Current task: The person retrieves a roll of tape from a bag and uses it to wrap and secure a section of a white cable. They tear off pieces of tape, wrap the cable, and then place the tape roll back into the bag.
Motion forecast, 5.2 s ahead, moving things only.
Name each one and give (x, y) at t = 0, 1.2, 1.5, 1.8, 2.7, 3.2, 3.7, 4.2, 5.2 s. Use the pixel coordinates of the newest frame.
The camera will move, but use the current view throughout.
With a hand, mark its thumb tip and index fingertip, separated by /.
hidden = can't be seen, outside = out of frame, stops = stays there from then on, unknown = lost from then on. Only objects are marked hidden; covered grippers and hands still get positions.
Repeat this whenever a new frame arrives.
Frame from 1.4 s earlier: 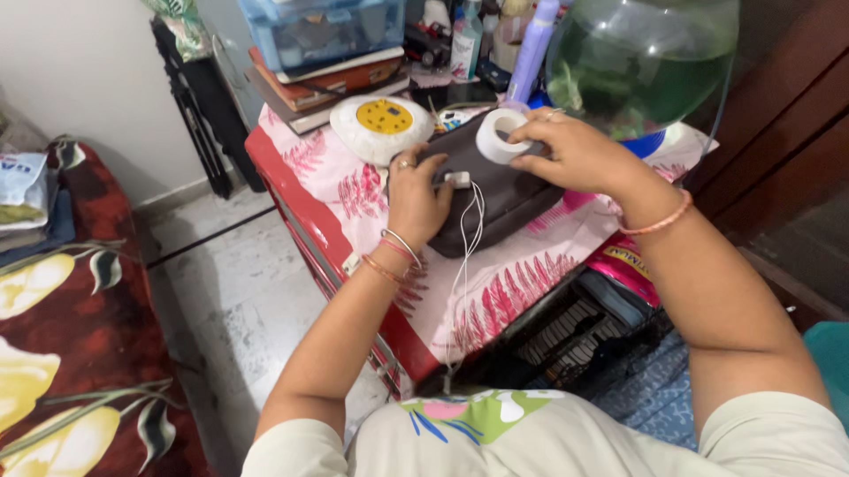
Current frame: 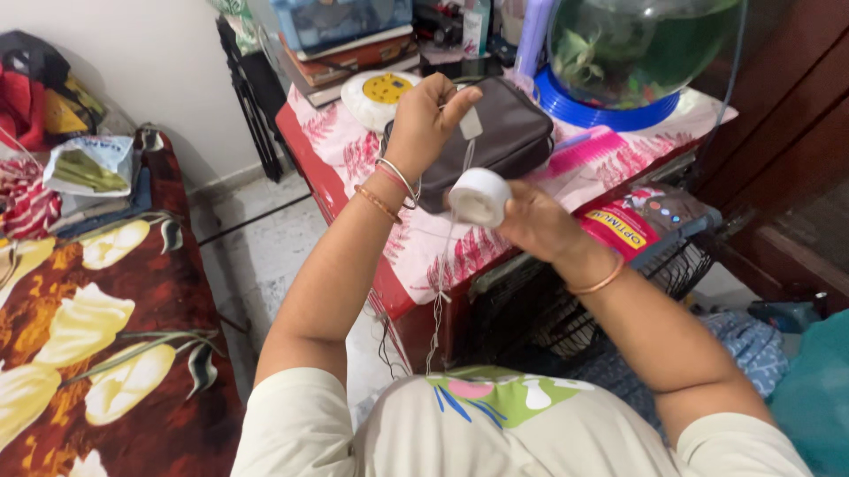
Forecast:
white tape roll: (479, 197) (537, 73) (551, 61) (515, 199) (512, 303) (524, 314) (521, 333) (515, 335) (513, 332)
white cable with plug: (447, 238) (538, 195) stops
left hand: (477, 93)/(446, 110) (406, 120)/(404, 115) (404, 107)/(397, 104) (479, 218)/(483, 184) (495, 314)/(504, 282) (508, 316)/(521, 292) (509, 328)/(525, 306) (503, 328)/(518, 307) (501, 324)/(516, 303)
right hand: (509, 204)/(475, 190) (535, 60)/(530, 72) (543, 75)/(560, 56) (508, 227)/(530, 163) (540, 291)/(540, 284) (549, 291)/(558, 286) (598, 226)/(609, 226) (621, 236)/(623, 236) (600, 257)/(600, 233)

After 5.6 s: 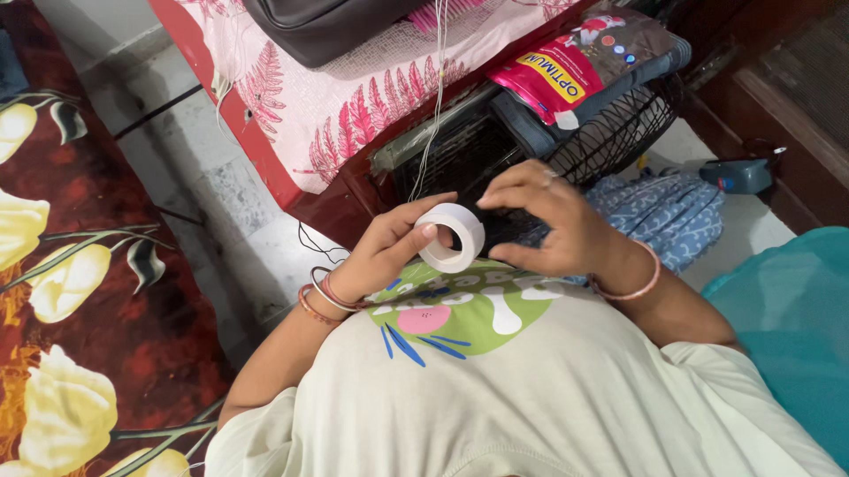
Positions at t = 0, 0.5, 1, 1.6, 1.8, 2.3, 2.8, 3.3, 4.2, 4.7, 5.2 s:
white tape roll: (450, 237) (448, 222) (450, 223) (421, 226) (415, 224) (436, 214) (444, 231) (450, 229) (445, 235) (482, 405) (486, 386)
long white tape strip: hidden hidden hidden (477, 215) (477, 213) (490, 211) (488, 214) (479, 219) (498, 243) hidden hidden
left hand: (433, 229)/(452, 199) (436, 220)/(438, 208) (458, 268)/(453, 244) (434, 251)/(424, 244) (432, 244)/(417, 238) (437, 258)/(436, 234) (451, 279)/(435, 253) (442, 266)/(441, 243) (471, 267)/(480, 236) (493, 449)/(540, 416) (494, 431)/(516, 408)
right hand: (493, 253)/(491, 205) (481, 241)/(503, 225) (496, 225)/(499, 219) (522, 202)/(527, 193) (524, 202)/(529, 192) (521, 200)/(518, 179) (512, 191)/(514, 181) (501, 195)/(502, 187) (528, 234)/(523, 223) (746, 448)/(759, 454) (743, 449)/(756, 451)

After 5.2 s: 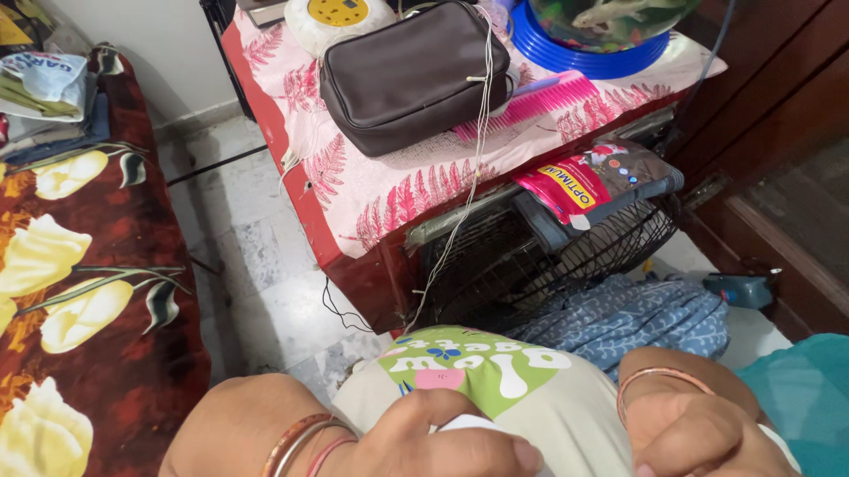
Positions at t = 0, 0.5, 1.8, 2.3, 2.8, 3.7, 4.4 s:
white tape roll: (475, 432) (523, 415) (524, 347) (452, 285) (446, 278) (427, 352) (340, 336)
long white tape strip: hidden hidden hidden (510, 293) (503, 308) (459, 362) (538, 367)
left hand: (479, 473)/(501, 450) (540, 465)/(559, 433) (552, 434)/(563, 403) (476, 319)/(485, 296) (474, 301)/(471, 284) (442, 378)/(439, 354) (354, 358)/(348, 347)

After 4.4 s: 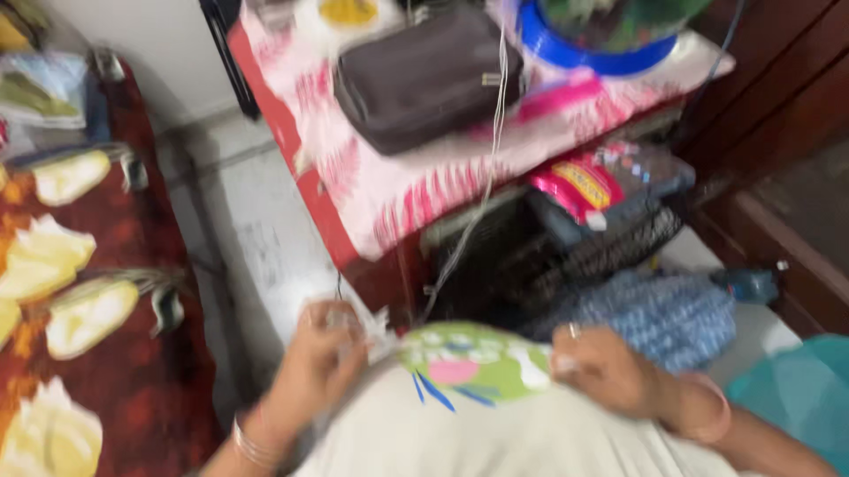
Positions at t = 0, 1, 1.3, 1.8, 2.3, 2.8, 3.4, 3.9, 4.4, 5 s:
white tape roll: (356, 331) (412, 312) (420, 328) (414, 314) (415, 283) (422, 304) (408, 294) (426, 279) (494, 160) (538, 82)
long white tape strip: (564, 363) (576, 218) (600, 147) (587, 156) stops
left hand: (371, 354)/(364, 343) (420, 308)/(430, 307) (426, 321)/(436, 328) (410, 326)/(429, 305) (411, 290)/(419, 243) (439, 297)/(462, 239) (417, 267)/(451, 229) (430, 268)/(443, 215) (420, 258)/(412, 186) (420, 272)/(411, 211)
right hand: (561, 364)/(560, 365) (572, 222)/(581, 207) (603, 143)/(602, 139) (593, 186)/(600, 158) (581, 194)/(582, 186) (473, 296)/(474, 288) (462, 333)/(447, 281) (457, 283)/(463, 268) (519, 194)/(529, 164) (596, 151)/(597, 133)

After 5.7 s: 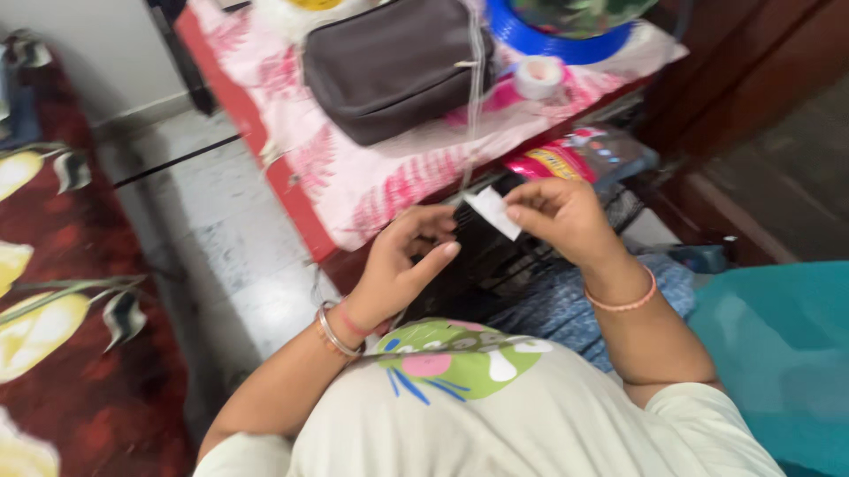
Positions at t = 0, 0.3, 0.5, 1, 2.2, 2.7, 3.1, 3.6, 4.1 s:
long white tape strip: (494, 212) (425, 253) (412, 264) (376, 278) (364, 259) (374, 246) (408, 227) (405, 243) (443, 251)
left hand: (450, 253)/(449, 217) (421, 255)/(424, 239) (388, 259)/(401, 254) (375, 285)/(380, 283) (371, 266)/(371, 265) (350, 260)/(353, 258) (328, 264)/(330, 262) (385, 301)/(392, 292) (445, 251)/(455, 251)
right hand: (514, 212)/(509, 203) (456, 249)/(445, 237) (443, 254)/(431, 246) (402, 253)/(395, 244) (393, 253)/(398, 248) (424, 221)/(417, 221) (439, 213)/(429, 213) (437, 235)/(435, 234) (450, 301)/(457, 265)

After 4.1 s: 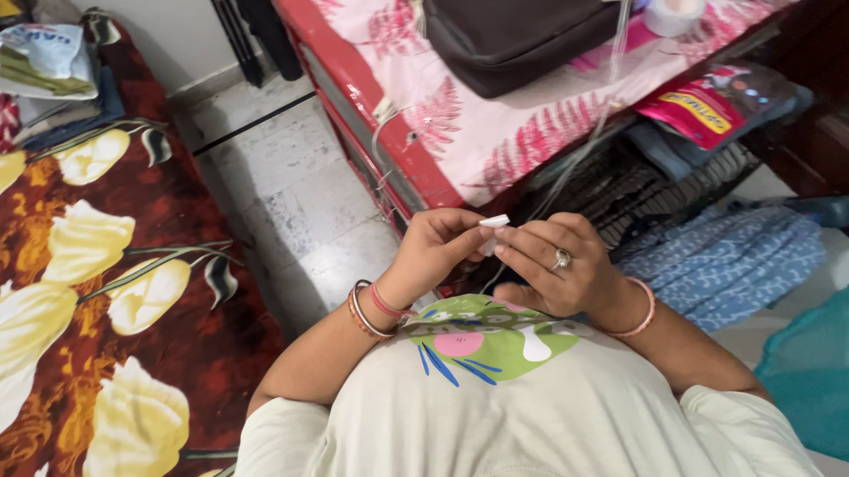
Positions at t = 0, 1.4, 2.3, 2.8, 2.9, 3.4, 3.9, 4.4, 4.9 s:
white cable with plug: (604, 117) (604, 117) (574, 133) (596, 91) (602, 90) (629, 86) (570, 96) (520, 92) (374, 296)
long white tape strip: (492, 232) (621, 212) (572, 54) (571, 111) (574, 122) (672, 37) (660, 42) (636, 17) (397, 98)
left hand: (486, 230)/(496, 229) (493, 229)/(491, 216) (566, 211)/(559, 191) (527, 49)/(530, 45) (544, 19)/(552, 31) outside outside outside (373, 209)/(383, 188)
right hand: (495, 282)/(505, 245) (632, 215)/(639, 191) (608, 49)/(586, 43) (577, 105)/(576, 90) (583, 110)/(583, 96) (703, 19)/(676, 10) (695, 31)/(654, 14) (641, 57)/(640, 5) (411, 187)/(427, 73)

